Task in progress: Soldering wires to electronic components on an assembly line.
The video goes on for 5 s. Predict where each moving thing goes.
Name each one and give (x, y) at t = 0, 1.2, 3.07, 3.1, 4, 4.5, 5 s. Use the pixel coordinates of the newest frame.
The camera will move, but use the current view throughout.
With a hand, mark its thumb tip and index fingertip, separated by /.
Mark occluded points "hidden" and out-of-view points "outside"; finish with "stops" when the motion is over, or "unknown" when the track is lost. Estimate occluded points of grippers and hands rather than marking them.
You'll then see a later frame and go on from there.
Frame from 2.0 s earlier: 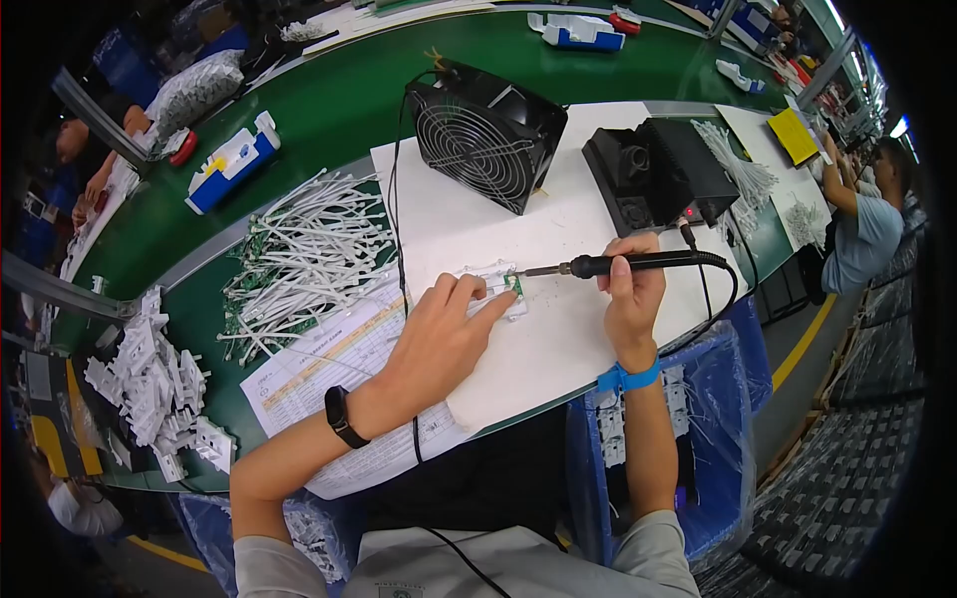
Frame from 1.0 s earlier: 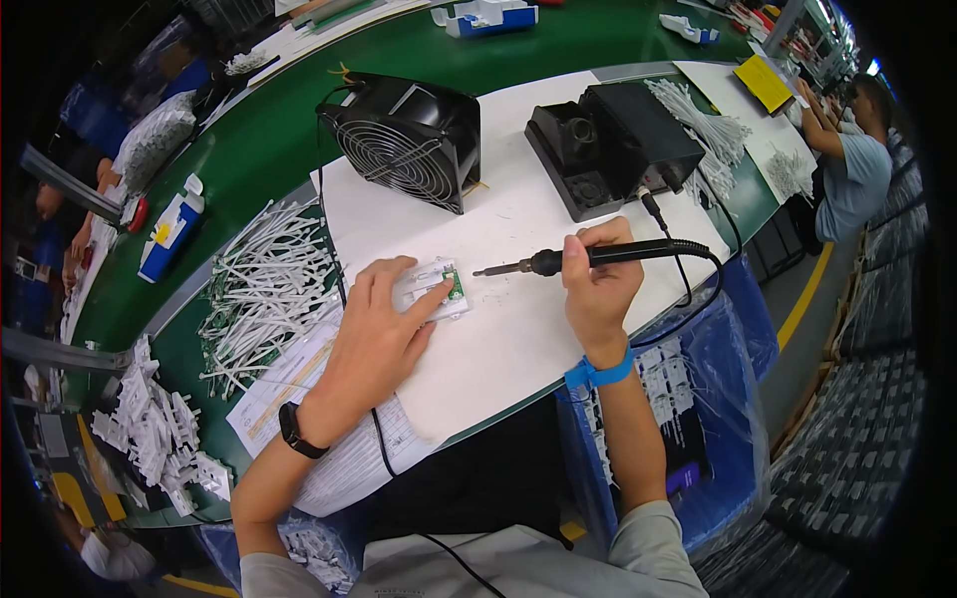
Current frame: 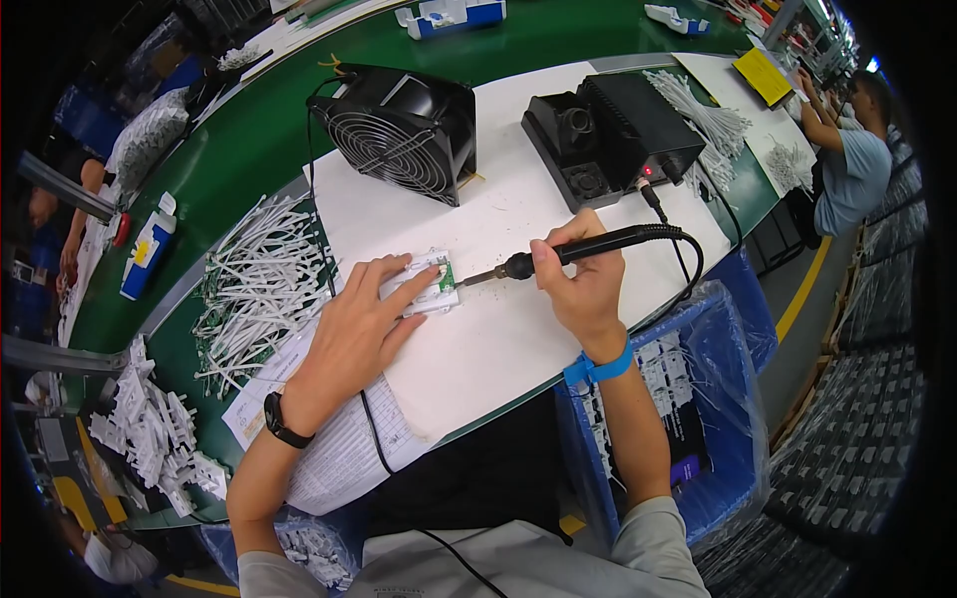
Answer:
black soldering iron: (541, 260) (551, 251) (533, 269) (534, 269) (554, 263) (584, 261) (635, 130)
white plastic housing with green circuit board: (425, 284) (433, 296) (441, 294) (440, 294) (445, 293) stops
left hand: (412, 320)/(434, 269) (452, 331)/(439, 290) (476, 329)/(444, 299) stops
right hand: (524, 245)/(543, 251) (546, 241)/(554, 233) (519, 254)/(534, 262) (521, 254)/(536, 262) (554, 242)/(552, 253) (593, 237)/(590, 254) (627, 111)/(631, 122)

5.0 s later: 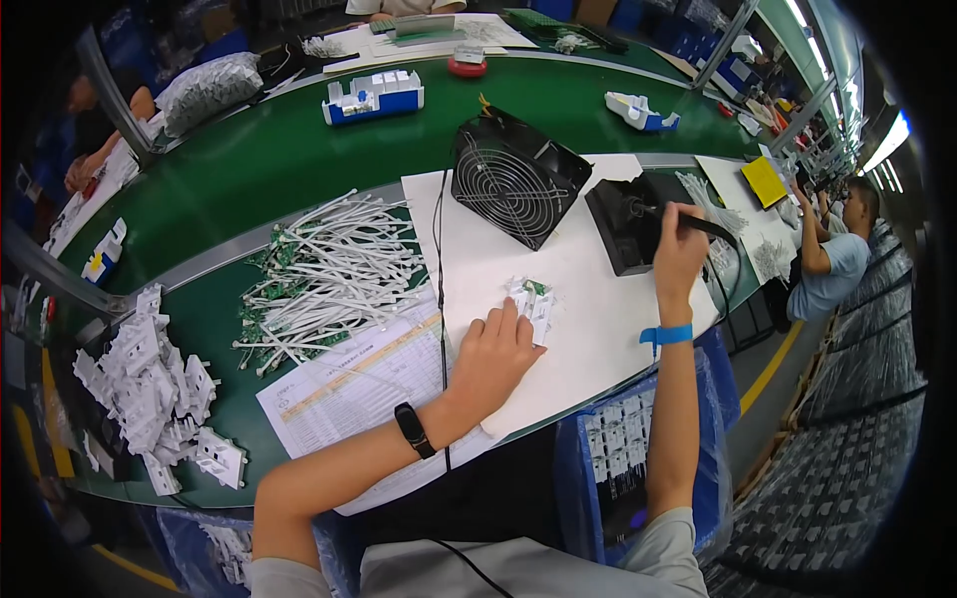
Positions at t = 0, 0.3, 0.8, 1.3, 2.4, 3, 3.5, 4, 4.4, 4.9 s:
black soldering iron: (673, 218) (649, 210) stops
white plastic housing with green circuit board: (528, 308) (528, 308) (533, 333) (205, 188) (114, 280) stops
white plastic housing: hidden hidden hidden hidden (145, 323) (210, 281) (309, 229) (363, 231) (379, 241) (444, 337)
small green circuit board with white wire: hidden hidden hidden hidden hidden (291, 232) (391, 205) (418, 246) (431, 260) (475, 319)
left hand: (536, 350)/(517, 319) (536, 349)/(517, 320) (541, 357)/(520, 330) (233, 195)/(200, 173) (160, 340)/(131, 305) (205, 254)/(225, 260) (309, 230)/(310, 212) (379, 234)/(353, 226) (399, 244)/(369, 238) (448, 339)/(450, 283)
right hand: (671, 204)/(670, 212) (640, 199)/(648, 206) (612, 259)/(616, 286) (577, 288)/(592, 311) (266, 289)/(265, 282) (297, 230)/(298, 232) (401, 211)/(394, 212) (428, 251)/(414, 256) (437, 264)/(425, 268) (488, 313)/(478, 303)

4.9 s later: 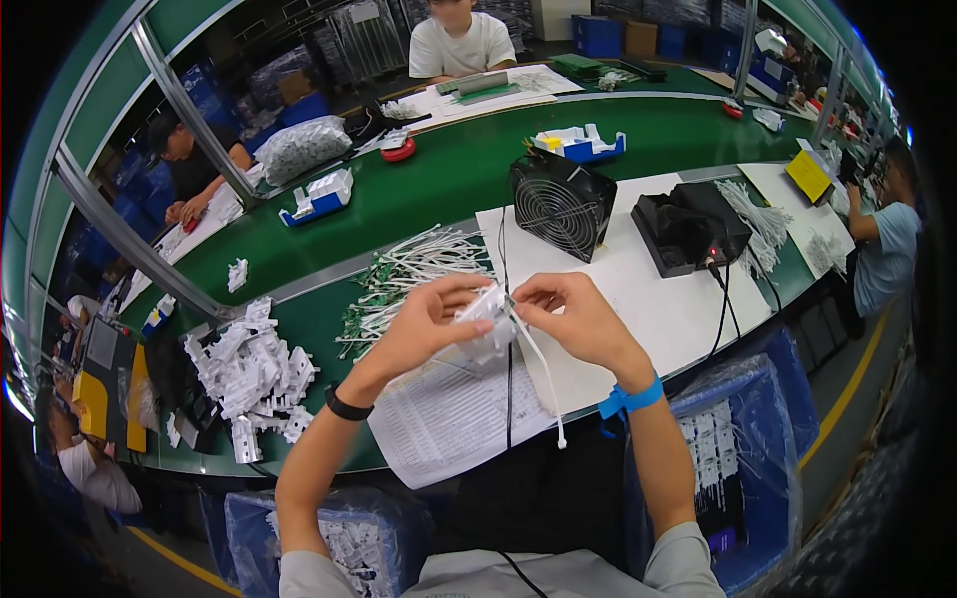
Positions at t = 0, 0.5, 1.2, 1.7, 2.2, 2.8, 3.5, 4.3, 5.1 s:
black soldering iron: (689, 220) (689, 220) (698, 216) (693, 215) (687, 211) (710, 264) (682, 295) (676, 296) (673, 304)
white plastic housing: (486, 321) (533, 254) (600, 333) (605, 312) (606, 311) (596, 306) stops
small green circuit board with white wire: (511, 309) (551, 247) (613, 323) (619, 303) (621, 303) (607, 299) stops
left hand: (487, 321)/(492, 282) (538, 243)/(537, 240) (603, 326)/(604, 302) (610, 307)/(603, 290) (610, 308)/(604, 289) (594, 314)/(589, 283) (588, 335)/(609, 305) (588, 335)/(608, 299) (578, 328)/(605, 296)
right hand: (520, 302)/(515, 298) (559, 282)/(557, 268) (688, 206)/(690, 205) (695, 211)/(699, 209) (685, 203)/(691, 203) (711, 256)/(711, 253) (687, 277)/(688, 289) (678, 276)/(681, 289) (675, 283)/(682, 294)

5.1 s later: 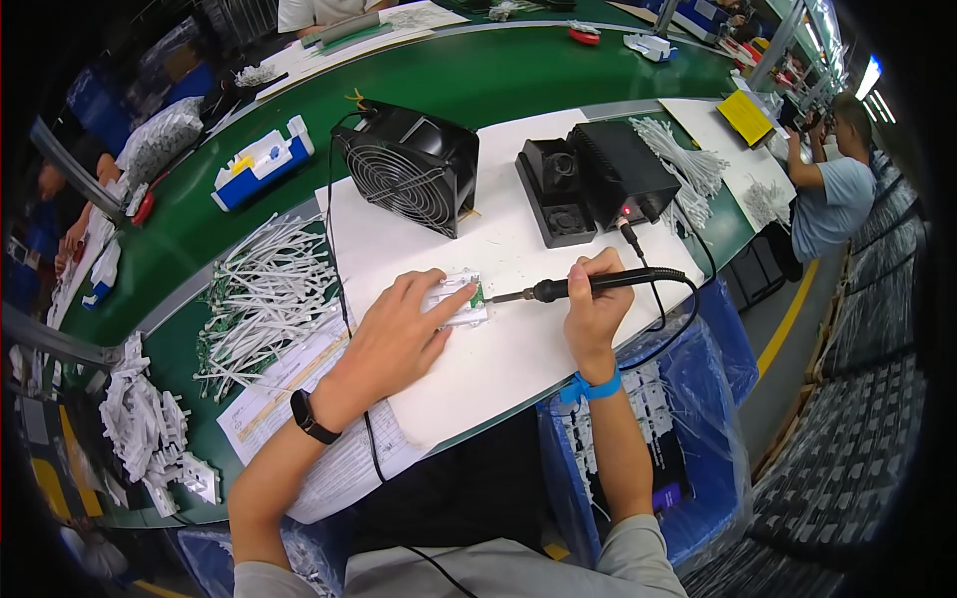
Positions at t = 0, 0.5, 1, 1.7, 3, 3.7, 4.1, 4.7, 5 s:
black soldering iron: (567, 287) (568, 290) (567, 278) (574, 270) (544, 279) (535, 278) (558, 275) stops
white plastic housing: (456, 300) (456, 301) (455, 301) (456, 301) (437, 321) stops
small green circuit board with white wire: (477, 293) (478, 295) (478, 294) (478, 288) (477, 267) stops
left hand: (441, 330)/(471, 287) (443, 329)/(471, 287) (443, 327)/(468, 286) (452, 331)/(469, 285) (490, 329)/(470, 299) stops
right hand: (567, 263)/(578, 277) (572, 264)/(581, 282) (575, 258)/(581, 274) (578, 252)/(582, 265) (557, 248)/(557, 263) (546, 251)/(548, 266) (583, 246)/(576, 264) (575, 246)/(569, 259) (574, 249)/(572, 261)

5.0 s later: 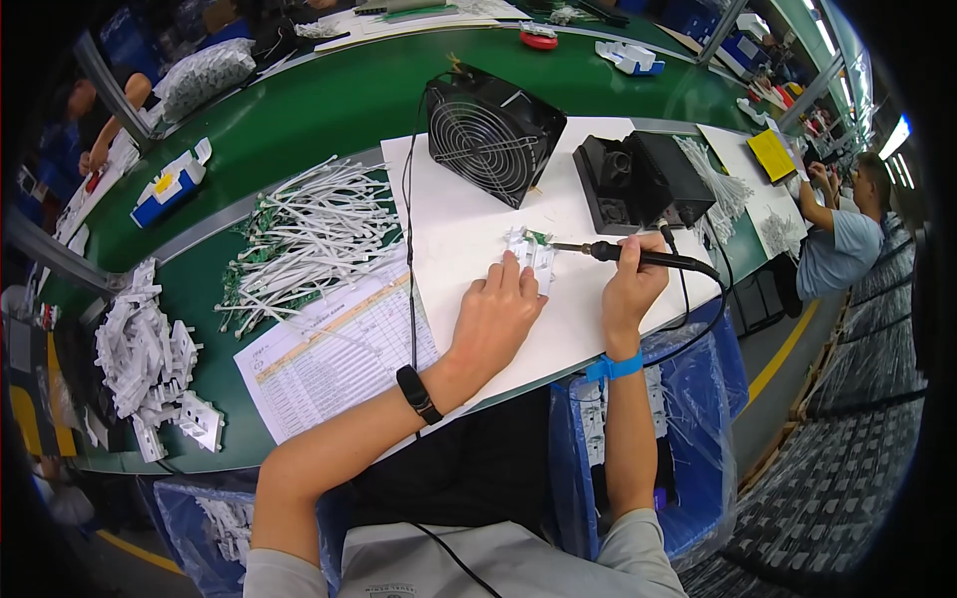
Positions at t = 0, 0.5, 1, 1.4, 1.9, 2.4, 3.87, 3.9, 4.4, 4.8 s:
black soldering iron: (619, 253) (667, 259) (641, 168) (630, 165) (645, 171) stops
white plastic housing: (529, 262) (528, 261) (527, 257) (511, 260) (191, 155) (82, 244) stops
white plastic housing: hidden hidden hidden hidden hidden hidden (148, 243) (149, 241) (182, 267) (195, 270)
small green circuit board with white wire: hidden hidden hidden hidden hidden hidden (256, 203) (258, 201) (225, 222) (282, 237)
left hand: (536, 300)/(523, 272) (544, 301)/(523, 276) (549, 297)/(526, 280) (540, 296)/(520, 281) (246, 138)/(231, 148) (205, 210)/(176, 193) (169, 243)/(155, 234) (171, 236)/(160, 228) (150, 203)/(190, 232) (176, 242)/(180, 220)
right hand: (627, 235)/(622, 246) (681, 244)/(672, 253) (635, 154)/(635, 163) (618, 155)/(634, 162) (600, 298)/(599, 315) (430, 344)/(437, 351) (249, 193)/(261, 202) (252, 196)/(264, 202) (226, 224)/(231, 221) (293, 233)/(289, 238)

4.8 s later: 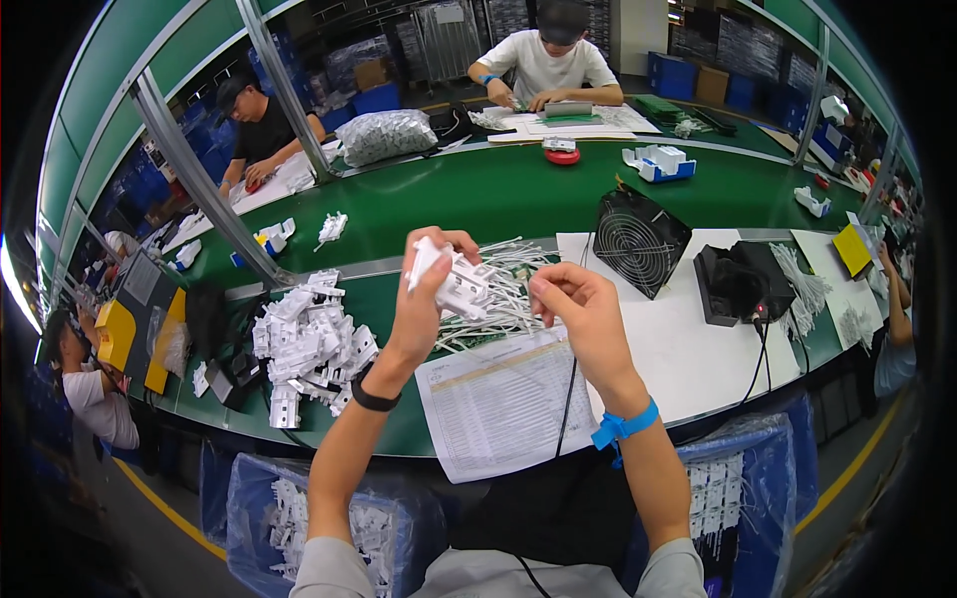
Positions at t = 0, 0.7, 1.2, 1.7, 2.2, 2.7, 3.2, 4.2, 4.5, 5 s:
black soldering iron: (745, 275) (745, 275) (745, 275) (745, 275) (745, 275) (750, 267) (751, 327) (707, 343) stops
white plastic housing: (452, 281) (483, 327) (526, 340) (588, 297) (641, 337) (646, 358) (652, 350) (643, 345) stops
small green circuit board with white wire: (526, 278) (534, 309) (559, 333) (613, 302) (653, 322) (661, 349) (663, 342) stops
left hand: (447, 258)/(445, 246) (523, 352)/(466, 306) (527, 390)/(512, 274) (601, 298)/(593, 292) (649, 325)/(647, 317) (652, 351)/(649, 334) (648, 366)/(654, 335) (633, 367)/(655, 342) stops
right hand: (537, 277)/(528, 280) (544, 314)/(533, 322) (562, 339)/(550, 338) (625, 327)/(622, 315) (707, 308)/(704, 334) (745, 259)/(747, 265) (759, 322)/(758, 318) (713, 329)/(714, 332) (713, 330)/(715, 332) (718, 333)/(721, 336)

